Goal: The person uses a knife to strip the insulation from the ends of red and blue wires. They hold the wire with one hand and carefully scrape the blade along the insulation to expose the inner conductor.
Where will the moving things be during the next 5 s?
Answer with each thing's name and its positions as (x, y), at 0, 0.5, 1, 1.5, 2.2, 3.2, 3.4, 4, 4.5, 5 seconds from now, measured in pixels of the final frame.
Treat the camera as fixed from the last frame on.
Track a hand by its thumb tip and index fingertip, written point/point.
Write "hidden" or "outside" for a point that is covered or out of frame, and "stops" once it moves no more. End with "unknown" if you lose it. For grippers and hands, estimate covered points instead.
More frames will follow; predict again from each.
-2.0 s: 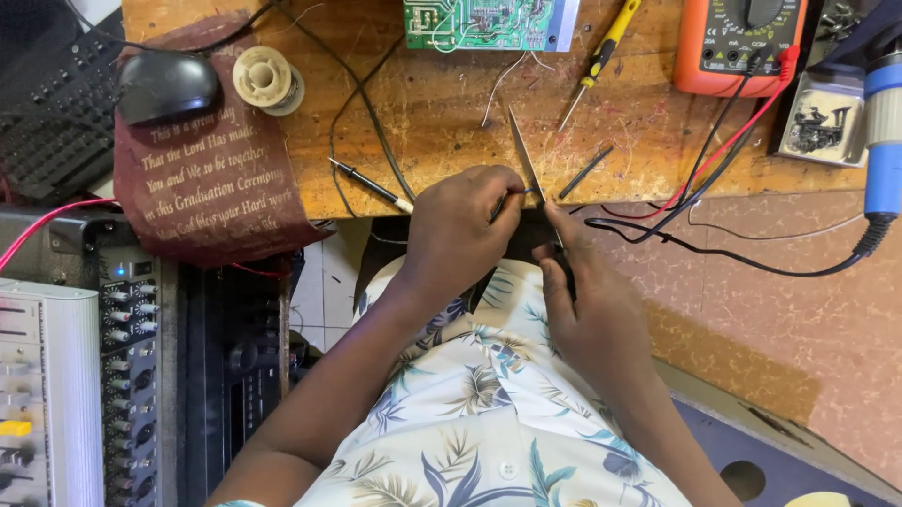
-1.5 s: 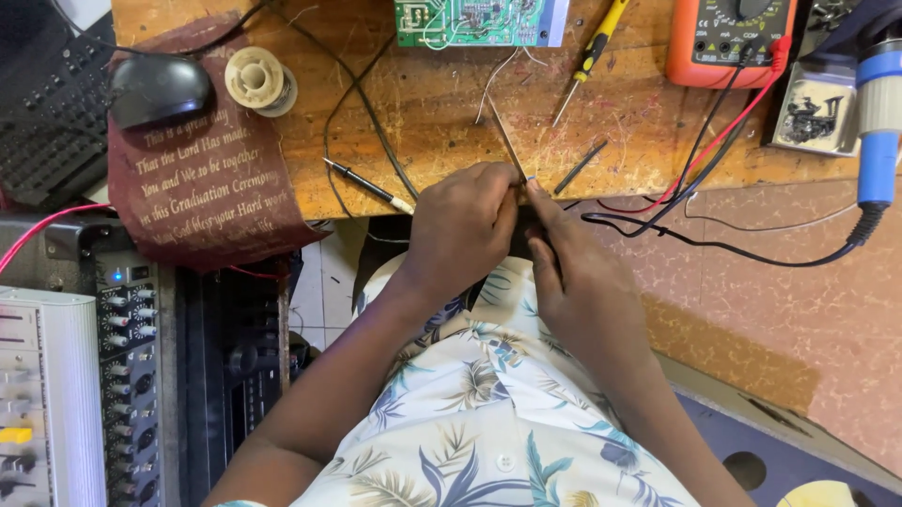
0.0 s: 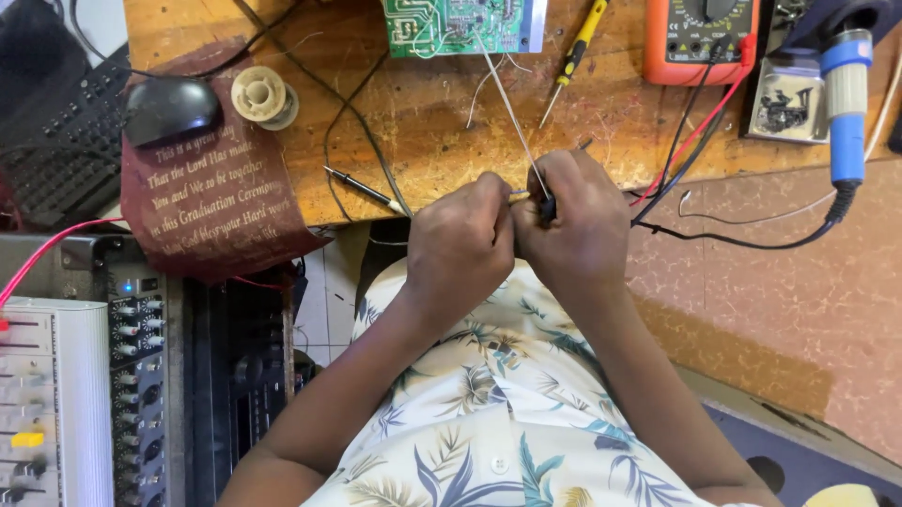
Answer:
black-handled kitchen knife: (526, 148) (571, 124) (625, 61) (591, 59) stops
black cable with red and blue wire ends: (513, 197) (475, 180) (481, 182) (484, 184) (466, 186) (473, 201) (475, 201) stops
left hand: (503, 202)/(502, 200) (475, 187)/(485, 175) (483, 188)/(487, 162) (483, 185)/(486, 173) (462, 157)/(458, 154) (478, 185)/(490, 178) (482, 184)/(494, 177) (490, 188)/(499, 181) stops
right hand: (542, 198)/(539, 193) (553, 143)/(550, 118) (603, 122)/(620, 71) (503, 183)/(506, 152) (538, 178)/(524, 197) (501, 188)/(514, 173) (500, 182)/(510, 175) (500, 192)/(505, 186) (526, 184)/(523, 205) (513, 185)/(512, 195)

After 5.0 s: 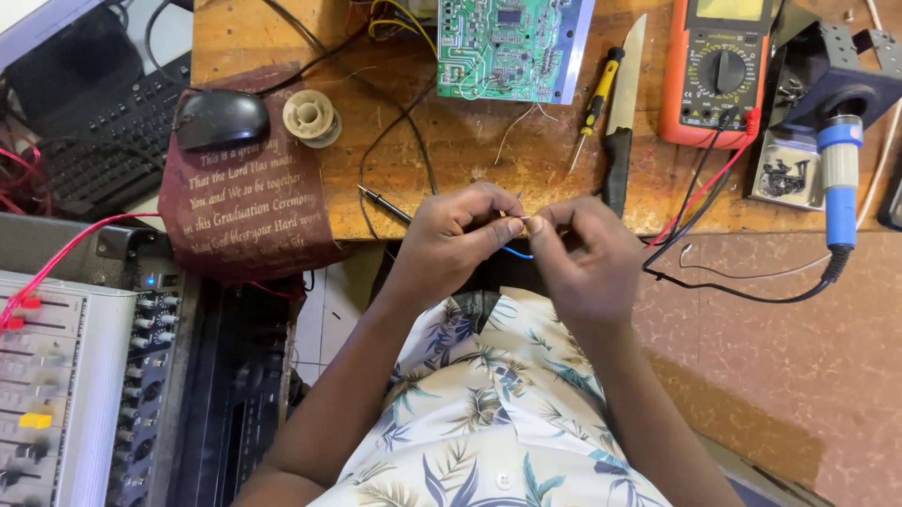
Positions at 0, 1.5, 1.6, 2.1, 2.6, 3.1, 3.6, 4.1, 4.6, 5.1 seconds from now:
left hand: (523, 220)/(530, 217) (509, 214)/(517, 207) (514, 214)/(521, 205) (524, 236)/(521, 209) (515, 226)/(514, 215) (518, 230)/(519, 222) (512, 225)/(513, 216) (508, 224)/(507, 215) (506, 223)/(507, 212) (514, 231)/(515, 217)
right hand: (541, 218)/(539, 227) (549, 227)/(563, 212) (525, 239)/(528, 225) (542, 232)/(541, 237) (537, 227)/(548, 212) (529, 229)/(535, 230) (556, 218)/(557, 206) (524, 229)/(534, 223) (545, 219)/(546, 211) (536, 232)/(527, 254)

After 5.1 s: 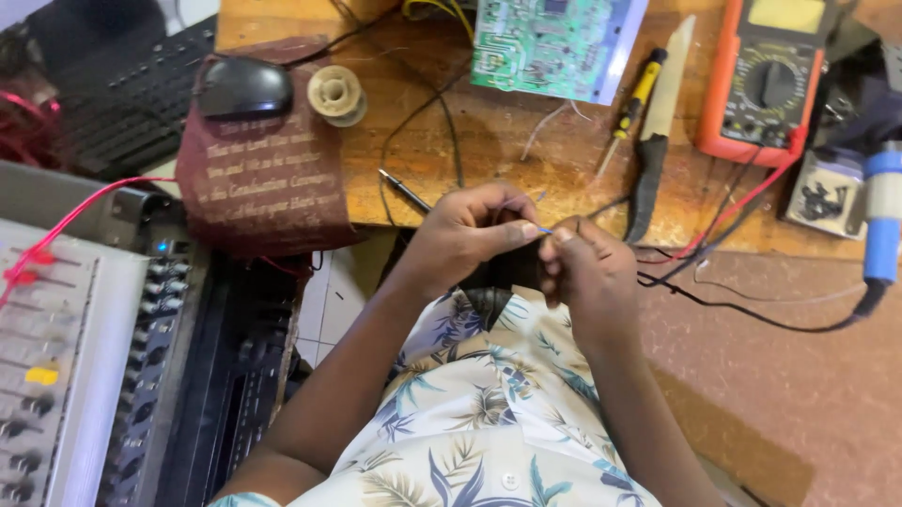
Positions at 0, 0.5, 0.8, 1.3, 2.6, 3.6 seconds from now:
black cable with red and blue wire ends: (533, 228) (521, 214) (523, 215) (524, 214) (455, 194) (525, 195)
left hand: (538, 232)/(540, 217) (522, 216)/(521, 204) (523, 217)/(523, 206) (525, 216)/(524, 206) (416, 196)/(414, 169) (533, 214)/(535, 178)
right hand: (559, 234)/(547, 256) (528, 223)/(549, 200) (542, 210)/(552, 210) (563, 213)/(542, 248) (532, 194)/(535, 203) (540, 191)/(543, 196)

